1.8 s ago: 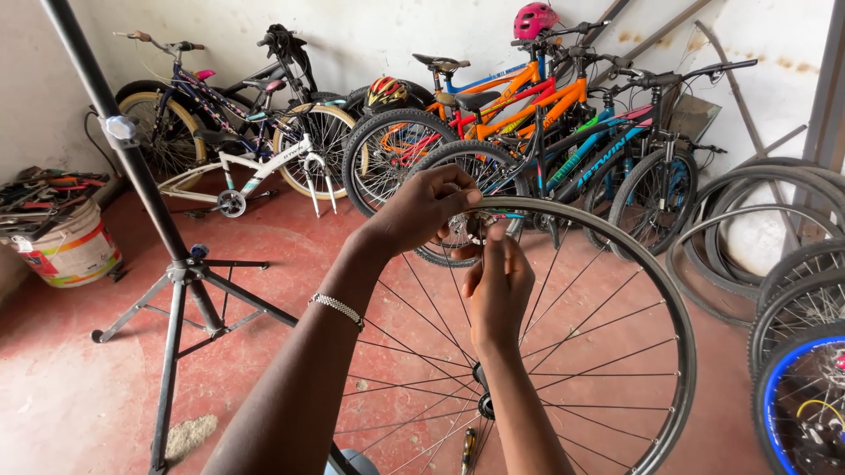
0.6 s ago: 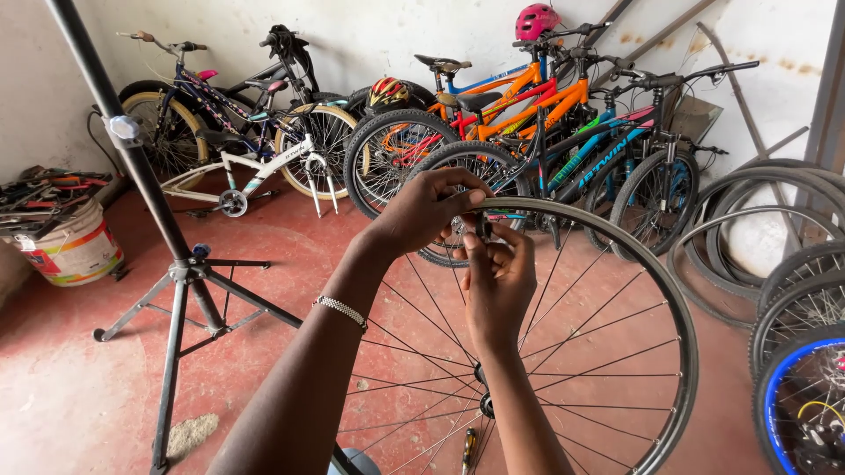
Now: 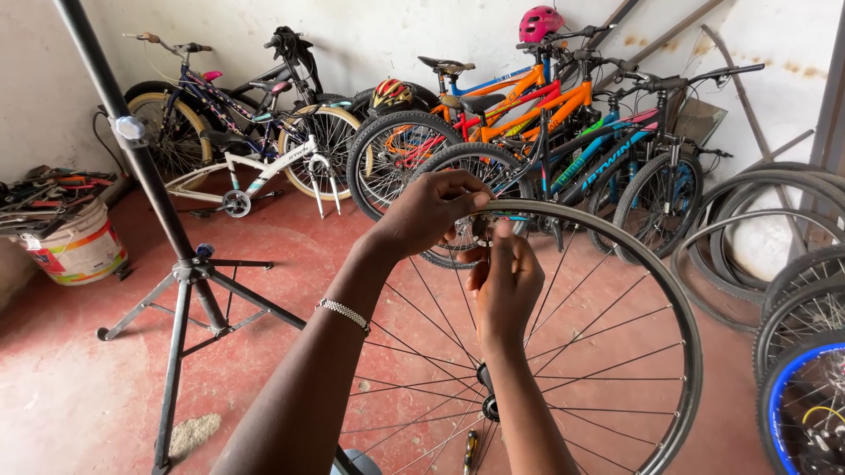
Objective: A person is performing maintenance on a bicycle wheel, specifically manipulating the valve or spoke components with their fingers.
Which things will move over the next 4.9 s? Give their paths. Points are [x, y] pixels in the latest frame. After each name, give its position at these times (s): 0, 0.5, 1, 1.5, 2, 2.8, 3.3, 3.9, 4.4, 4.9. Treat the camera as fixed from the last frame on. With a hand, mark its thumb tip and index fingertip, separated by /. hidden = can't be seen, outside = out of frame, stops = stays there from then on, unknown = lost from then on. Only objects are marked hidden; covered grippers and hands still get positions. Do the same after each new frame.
right hand: [508, 227]/[481, 240] [493, 234]/[487, 238] [487, 230]/[485, 235] [465, 243]/[501, 234] [479, 241]/[484, 234] [519, 227]/[480, 235] [483, 237]/[475, 237] [511, 228]/[483, 234] [477, 240]/[483, 230] [501, 238]/[492, 233]

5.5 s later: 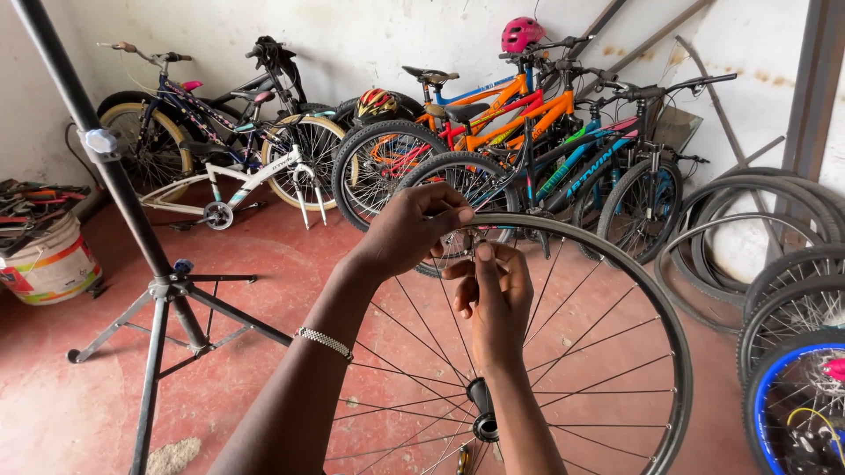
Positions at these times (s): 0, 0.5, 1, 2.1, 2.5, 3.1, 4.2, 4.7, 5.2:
small round spoke wrench: [473, 244] [473, 247] [476, 245] [478, 244] [479, 265] [473, 272] [439, 253] stops
right hand: [487, 249]/[478, 254] [464, 261]/[475, 248] [490, 255]/[466, 251] [478, 252]/[457, 257] [480, 278]/[472, 260] [470, 284]/[476, 263] [445, 255]/[445, 250] [454, 255]/[424, 264] [451, 250]/[417, 277]

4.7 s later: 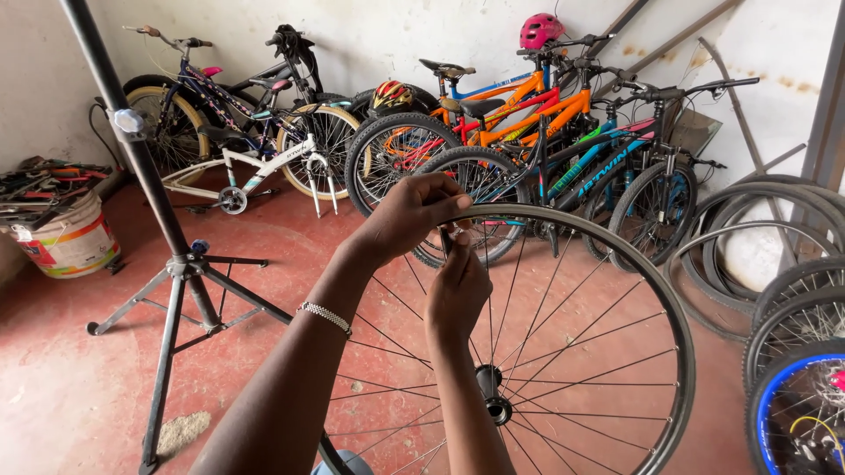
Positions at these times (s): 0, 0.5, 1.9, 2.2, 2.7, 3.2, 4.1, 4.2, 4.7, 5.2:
small round spoke wrench: [449, 240] [443, 240] [445, 243] [444, 242] [444, 242] [448, 244] [465, 234] [476, 227] [517, 233] [522, 236]
left hand: [467, 202]/[467, 204] [466, 202]/[465, 205] [464, 206]/[468, 207] [451, 204]/[464, 202] [437, 203]/[450, 202] [438, 203]/[450, 207] [460, 205]/[465, 202] [479, 198]/[483, 195] [542, 197]/[535, 202] [540, 200]/[533, 202]
right hand: [463, 245]/[433, 254] [461, 240]/[426, 266] [457, 250]/[439, 244] [459, 257]/[445, 252] [457, 258]/[443, 247] [448, 262]/[448, 242] [463, 248]/[462, 238] [482, 242]/[477, 231] [496, 245]/[518, 235] [522, 250]/[515, 239]

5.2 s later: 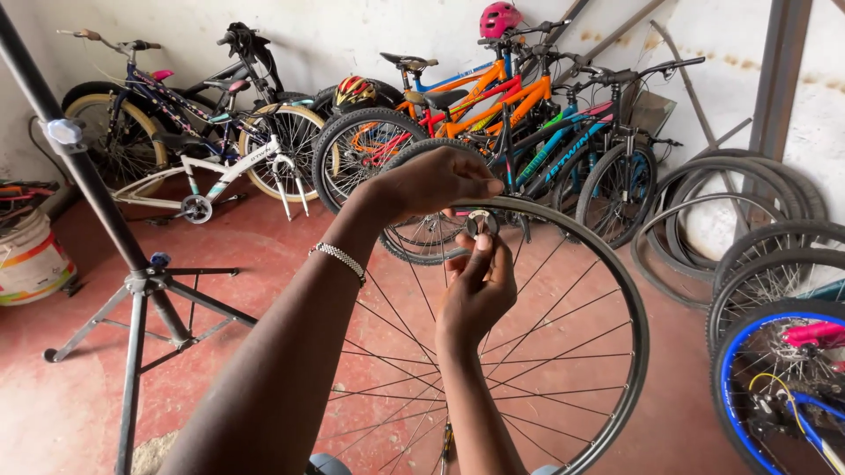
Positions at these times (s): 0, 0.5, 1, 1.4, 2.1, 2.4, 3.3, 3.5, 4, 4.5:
right hand: [482, 239]/[475, 229] [487, 232]/[482, 225] [479, 234]/[495, 225] [477, 229]/[494, 221] [489, 236]/[495, 228] [459, 221]/[484, 216] [465, 225]/[500, 220] [469, 229]/[492, 219] [496, 235]/[478, 233] [473, 226]/[486, 225]

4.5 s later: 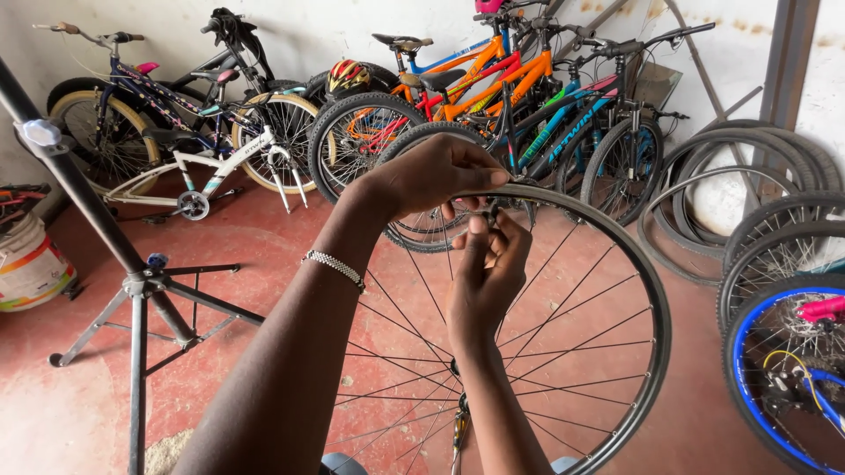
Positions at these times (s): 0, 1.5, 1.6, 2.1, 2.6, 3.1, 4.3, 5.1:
right hand: [476, 217]/[490, 215] [459, 207]/[503, 200] [455, 214]/[503, 203] [504, 221]/[482, 221] [445, 205]/[492, 196] [493, 219]/[481, 218] [495, 224]/[475, 218] [512, 211]/[470, 221]

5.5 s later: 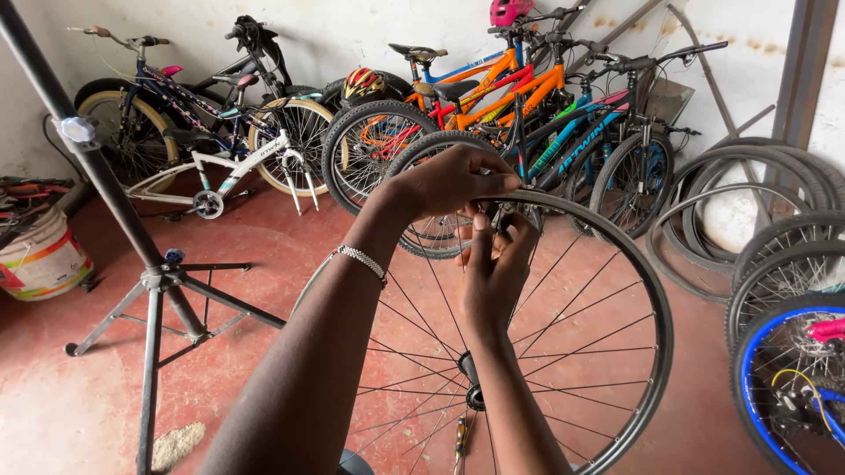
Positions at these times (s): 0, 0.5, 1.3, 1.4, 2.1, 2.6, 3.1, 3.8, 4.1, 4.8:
small round spoke wrench: [499, 219] [503, 216] [495, 221] [498, 228] [467, 225] [456, 227] [455, 222] [466, 214] [451, 209] [451, 217]
left hand: [516, 182]/[516, 183] [519, 182]/[516, 182] [514, 180]/[508, 184] [511, 181]/[506, 184] [506, 178]/[505, 182] [507, 178]/[504, 183] [508, 181]/[506, 186] [498, 185]/[476, 200] [480, 182]/[468, 199] [480, 184]/[468, 195]
right hand: [477, 210]/[498, 212] [510, 217]/[494, 219] [499, 222]/[482, 226] [504, 225]/[490, 224] [457, 236]/[460, 224] [456, 232]/[446, 230] [445, 234]/[468, 209] [474, 222]/[460, 223] [459, 223]/[475, 225] [466, 224]/[444, 242]

